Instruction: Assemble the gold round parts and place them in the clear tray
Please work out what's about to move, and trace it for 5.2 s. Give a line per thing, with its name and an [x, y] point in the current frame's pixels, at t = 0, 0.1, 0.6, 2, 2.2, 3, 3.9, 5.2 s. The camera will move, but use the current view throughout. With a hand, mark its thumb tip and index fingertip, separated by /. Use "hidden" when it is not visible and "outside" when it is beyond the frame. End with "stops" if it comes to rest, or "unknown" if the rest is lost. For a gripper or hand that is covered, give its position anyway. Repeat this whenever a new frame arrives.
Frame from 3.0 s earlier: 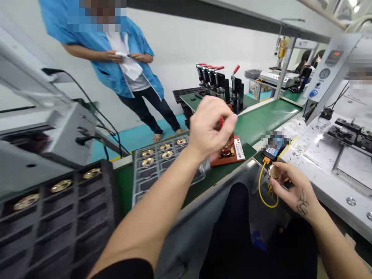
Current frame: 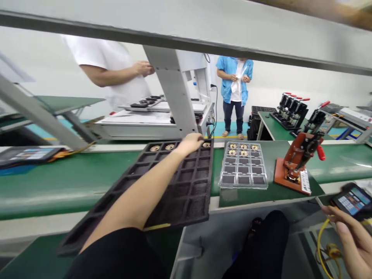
gold round part: [244, 153] [244, 153] [271, 158] hidden hidden hidden hidden hidden
left hand: [212, 142]/[213, 142] [226, 145]/[226, 145] [268, 156]/[267, 157] unknown
right hand: [331, 225]/[325, 211] [326, 226]/[322, 212] [368, 262]/[352, 252] unknown

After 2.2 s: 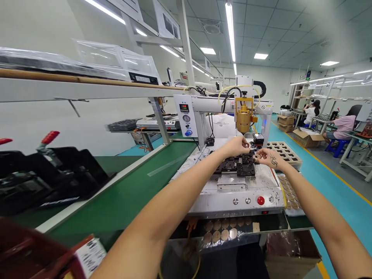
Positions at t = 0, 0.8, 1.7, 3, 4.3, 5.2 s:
gold round part: [257, 157] [250, 159] [249, 159] [239, 158] stops
gold round part: [247, 145] [208, 178] [202, 186] [198, 228] [230, 248] [220, 256]
left hand: [249, 151]/[247, 149] [211, 187]/[211, 177] [208, 194]/[207, 184] [201, 238]/[201, 223] [231, 258]/[234, 244] [216, 252]/[225, 239]
right hand: [256, 161]/[258, 157] [252, 161]/[252, 159] [248, 157]/[255, 159] [277, 200]/[286, 198] [243, 258]/[238, 259] [240, 246]/[245, 254]

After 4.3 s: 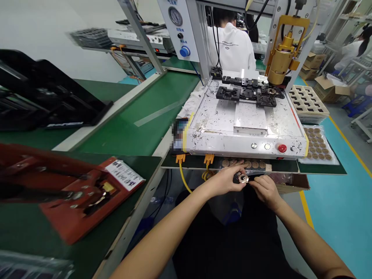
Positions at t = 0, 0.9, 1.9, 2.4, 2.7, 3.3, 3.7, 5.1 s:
gold round part: [96, 202] [96, 202] [96, 202] [96, 202] [96, 202] [96, 202] [96, 202] outside
gold round part: [243, 179] [239, 188] [240, 194] [241, 191] [235, 188] [223, 195] [191, 198] [91, 196]
thin bronze disc: [251, 181] [256, 186] [241, 195] [241, 190] [236, 187] [224, 193] [193, 195] [96, 194]
left hand: [244, 186]/[246, 177] [237, 185]/[242, 175] [237, 196]/[243, 181] [238, 198]/[240, 182] [233, 193]/[229, 175] [224, 196]/[224, 196] [140, 217]/[150, 201] outside
right hand: [253, 186]/[248, 186] [258, 183]/[260, 187] [245, 190]/[249, 196] [244, 193]/[244, 187] [240, 189]/[243, 192] [228, 201]/[224, 183] [199, 203]/[183, 194] [97, 201]/[97, 193]

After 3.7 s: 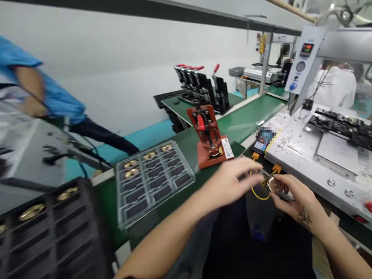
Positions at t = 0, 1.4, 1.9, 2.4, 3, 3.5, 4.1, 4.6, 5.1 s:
gold round part: [214, 154] [183, 152] outside outside [34, 212] [30, 218] hidden hidden hidden
gold round part: [274, 184] [216, 151] [214, 154] stops
gold round part: [131, 173] [131, 173] [131, 173] [131, 173] [131, 173] [139, 158] [290, 173] outside outside
thin bronze disc: [274, 184] [216, 151] hidden hidden hidden hidden hidden hidden hidden
left hand: [263, 174]/[264, 169] [194, 156]/[194, 153] outside outside [85, 195]/[90, 197] [145, 160]/[142, 162] [285, 176]/[292, 177] outside outside
right hand: [273, 193]/[271, 178] [215, 155]/[216, 151] [217, 107]/[222, 118] unknown

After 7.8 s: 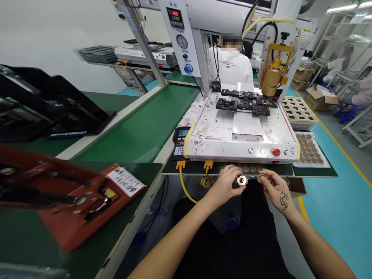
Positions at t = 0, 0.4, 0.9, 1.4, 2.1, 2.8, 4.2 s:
gold round part: [242, 181] [238, 187] [237, 193] [238, 195] [235, 189] [215, 199] [103, 189]
gold round part: [97, 208] [97, 208] [97, 208] [97, 208] [97, 208] [97, 208] [75, 214]
thin bronze disc: [260, 178] [253, 184] [244, 193] [240, 195] [236, 187] [217, 197] [109, 186]
left hand: [243, 187]/[243, 178] [243, 194]/[238, 180] [235, 192]/[241, 182] [238, 194]/[242, 183] [233, 192]/[231, 178] [218, 199]/[219, 197] [94, 213]/[91, 209]
right hand: [261, 178]/[260, 175] [254, 181]/[256, 184] [248, 189]/[251, 195] [245, 191]/[248, 197] [238, 190]/[241, 190] [225, 203]/[213, 191] [103, 198]/[109, 188]

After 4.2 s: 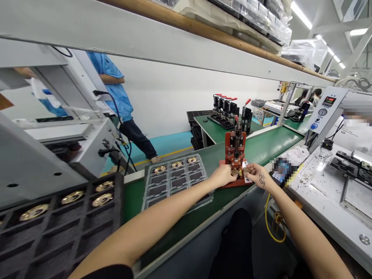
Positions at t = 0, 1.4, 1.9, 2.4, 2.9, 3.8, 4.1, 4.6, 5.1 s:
gold round part: [246, 170] [235, 176] [235, 176] [235, 176] [235, 176] hidden hidden hidden hidden
gold round part: [235, 173] hidden [62, 219] [62, 219] hidden hidden hidden hidden hidden
gold round part: outside outside outside outside outside outside outside outside [353, 210]
gold round part: [192, 160] [192, 160] [192, 160] [220, 164] [335, 218] outside outside outside outside
red-handled toggle press lever: [236, 119] [241, 148] [241, 147] [241, 147] [241, 147] hidden hidden hidden hidden
right hand: [244, 174]/[244, 170] [243, 172]/[237, 158] [263, 205]/[257, 198] [301, 221]/[293, 215] [332, 227]/[330, 210] outside outside outside outside

